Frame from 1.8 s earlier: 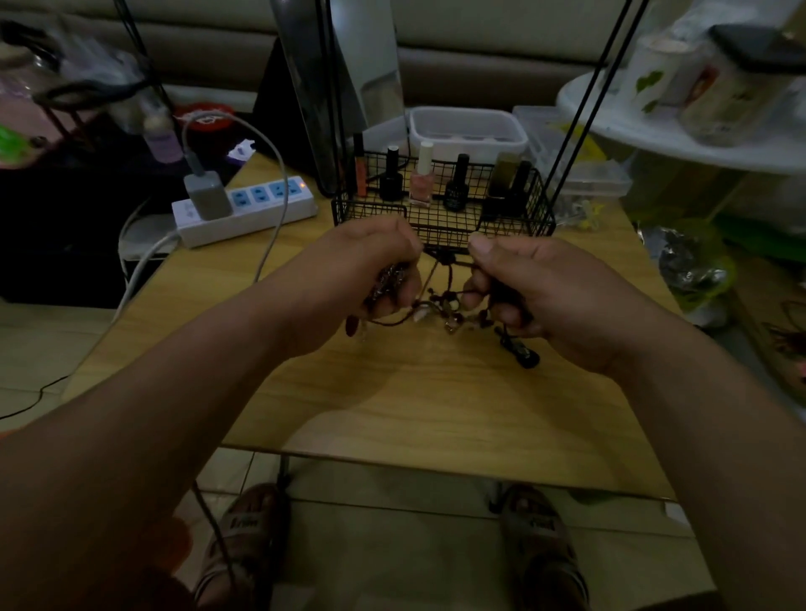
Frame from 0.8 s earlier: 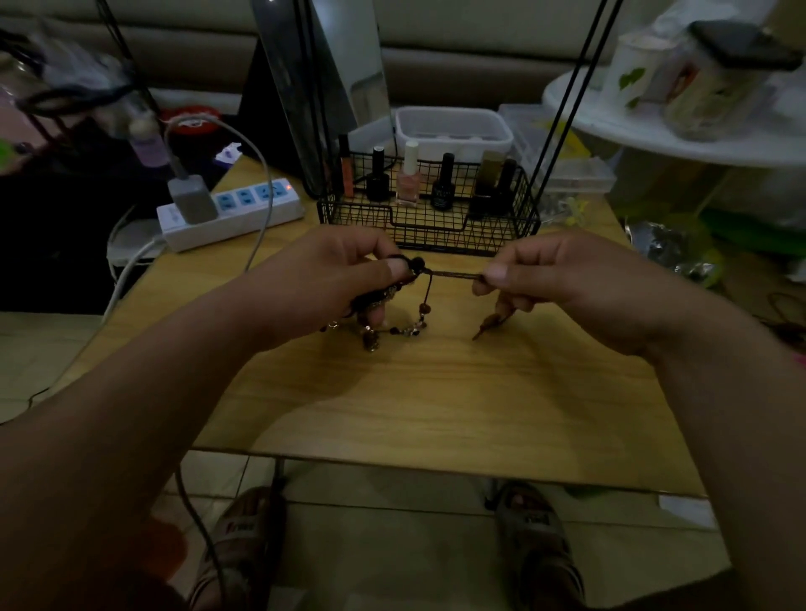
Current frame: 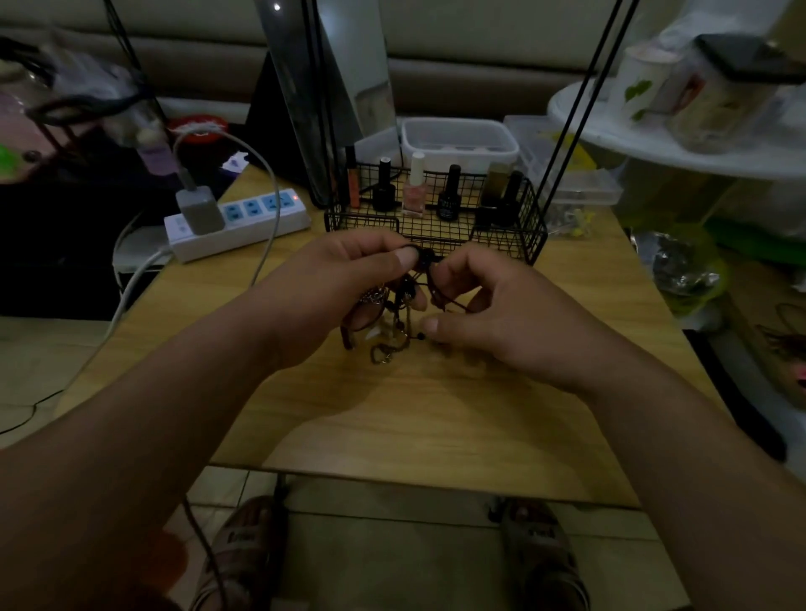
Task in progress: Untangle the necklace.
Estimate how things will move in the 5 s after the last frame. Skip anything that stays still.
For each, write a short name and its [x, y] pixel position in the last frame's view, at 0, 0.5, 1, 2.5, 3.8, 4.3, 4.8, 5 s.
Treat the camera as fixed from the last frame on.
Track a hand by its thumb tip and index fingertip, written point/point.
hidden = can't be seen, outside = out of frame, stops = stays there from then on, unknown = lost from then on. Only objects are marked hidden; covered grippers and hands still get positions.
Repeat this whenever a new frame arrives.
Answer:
tangled black cord necklaces with charms: [403, 296] [396, 298] [404, 317] [418, 316] [403, 328] [410, 335] [409, 353] [403, 333]
left hand: [407, 257]/[420, 274] [399, 245]/[416, 264] [415, 250]/[427, 268] [426, 288]/[436, 304] [417, 289]/[419, 309] [395, 300]/[423, 308] [420, 309]/[437, 314] [399, 300]/[421, 288]
right hand: [423, 322]/[433, 286] [464, 274]/[454, 292] [453, 269]/[421, 273] [457, 301]/[456, 264] [541, 218]/[573, 255] [535, 215]/[542, 248] [581, 179]/[583, 214] [575, 168]/[579, 193]

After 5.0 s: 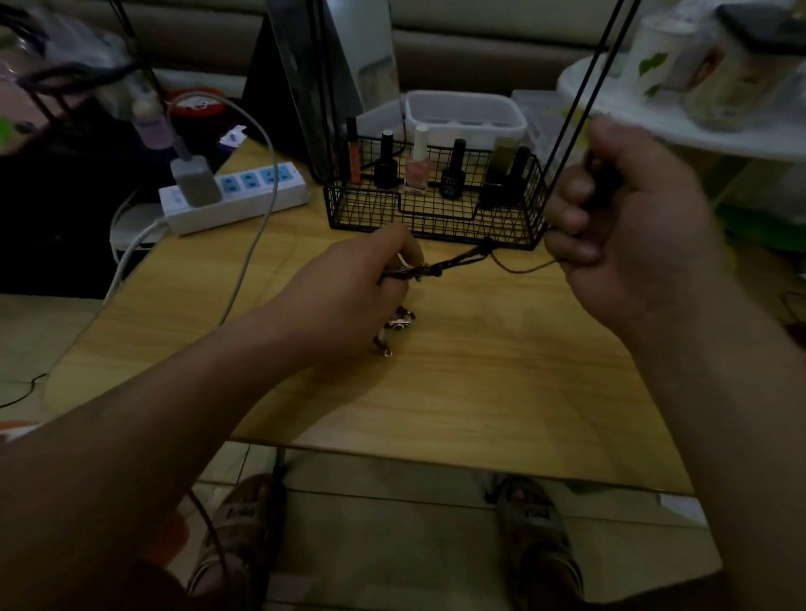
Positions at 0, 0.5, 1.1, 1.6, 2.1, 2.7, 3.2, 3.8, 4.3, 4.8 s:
tangled black cord necklaces with charms: [403, 309] [403, 274] [431, 294] [426, 295] [412, 304] [408, 315] [405, 315] [411, 318] [413, 323] [418, 327]
left hand: [399, 276]/[422, 264] [368, 225]/[394, 243] [436, 265]/[435, 277] [406, 247]/[389, 246] [413, 237]/[427, 269] [438, 275]/[439, 276] [415, 276]/[413, 271] [420, 275]/[421, 283] [424, 259]/[436, 276] [435, 293]/[425, 292]
right hand: [587, 135]/[590, 161] [460, 298]/[460, 313] [482, 240]/[516, 253] [480, 271]/[478, 274] [466, 272]/[459, 285] [461, 275]/[454, 283] [466, 266]/[449, 276] [461, 296]/[450, 286] [445, 284]/[443, 276] [438, 276]/[447, 284]

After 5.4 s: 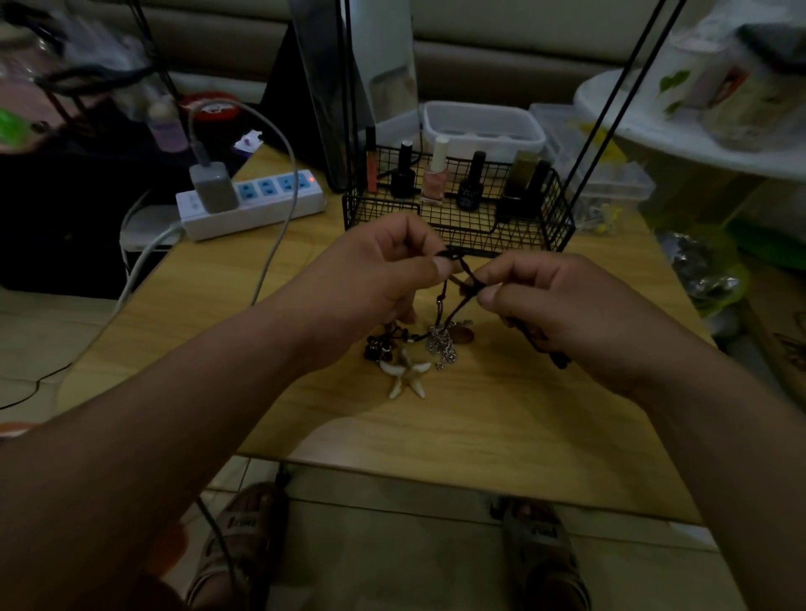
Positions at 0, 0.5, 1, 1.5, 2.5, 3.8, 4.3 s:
tangled black cord necklaces with charms: [436, 330] [444, 293] [449, 303] [456, 328] [445, 331] [442, 333] [438, 334]
left hand: [443, 273]/[439, 269] [440, 222]/[438, 214] [459, 251]/[446, 251] [455, 266]/[462, 273] [450, 242]/[450, 250] [470, 308]/[465, 314] [453, 313]/[439, 325]
right hand: [481, 291]/[470, 295] [504, 210]/[495, 228] [492, 226]/[487, 254] [509, 239]/[502, 267] [480, 275]/[467, 291] [477, 291]/[475, 291] [486, 298]/[480, 313]

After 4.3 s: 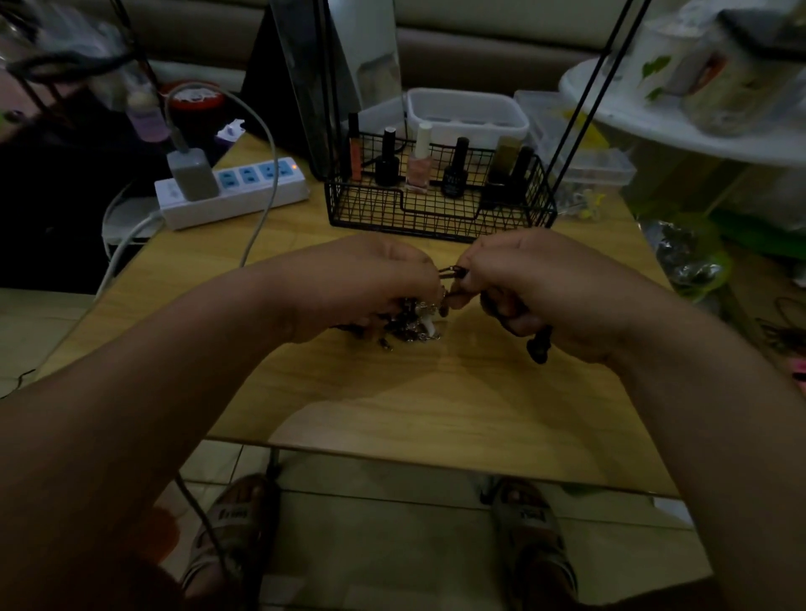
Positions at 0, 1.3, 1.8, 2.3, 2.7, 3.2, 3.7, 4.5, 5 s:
tangled black cord necklaces with charms: [419, 317] [423, 315] [424, 326] [430, 304] [446, 324] [452, 309] [437, 315] [440, 310] [438, 303]
left hand: [434, 297]/[420, 307] [425, 238]/[436, 248] [438, 251]/[452, 259] [429, 226]/[415, 230] [462, 298]/[456, 299] [442, 282]/[444, 278] [433, 281]/[441, 267] [433, 284]/[448, 292] [417, 265]/[436, 261]
right hand: [467, 281]/[461, 296] [478, 244]/[466, 249] [450, 277]/[443, 273] [521, 182]/[502, 204] [490, 210]/[468, 213] [481, 216]/[472, 235] [463, 291]/[441, 280] [493, 246]/[476, 233] [495, 264]/[478, 263]

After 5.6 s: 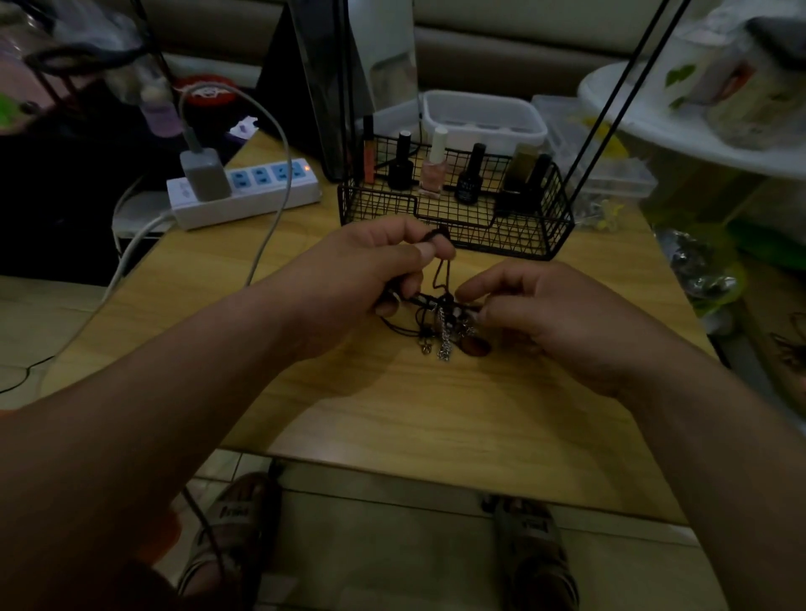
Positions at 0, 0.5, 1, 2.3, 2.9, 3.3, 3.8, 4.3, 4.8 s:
left hand: [424, 252]/[447, 258] [438, 248]/[468, 246] [432, 279]/[447, 248] [449, 276]/[456, 291] [439, 275]/[439, 279] [443, 286]/[446, 282] [440, 255]/[438, 276] [420, 250]/[419, 272] [424, 244]/[423, 266]
right hand: [476, 314]/[456, 298] [456, 292]/[451, 299] [474, 280]/[473, 279] [479, 288]/[470, 272] [486, 294]/[478, 284] [491, 270]/[478, 277] [501, 294]/[477, 280] [507, 301]/[490, 289] [465, 291]/[459, 313]

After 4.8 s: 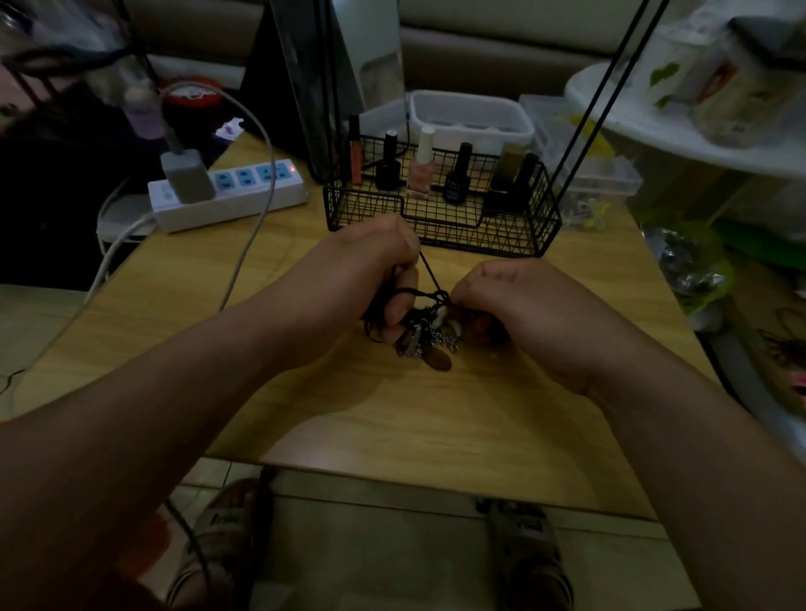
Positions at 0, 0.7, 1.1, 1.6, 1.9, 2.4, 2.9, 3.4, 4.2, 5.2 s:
left hand: [409, 245]/[409, 267] [385, 233]/[397, 253] [420, 277]/[425, 263] [399, 239]/[403, 243] [411, 269]/[415, 253] [388, 187]/[408, 263] [392, 193]/[426, 256] [406, 248]/[405, 238] [437, 282]/[438, 282] [382, 254]/[381, 245]
right hand: [453, 292]/[447, 314] [456, 270]/[445, 293] [462, 280]/[446, 287] [474, 266]/[464, 284] [476, 268]/[477, 268] [456, 286]/[455, 298] [445, 304]/[429, 283] [456, 297]/[453, 313] [447, 264]/[445, 275] [521, 266]/[523, 251]

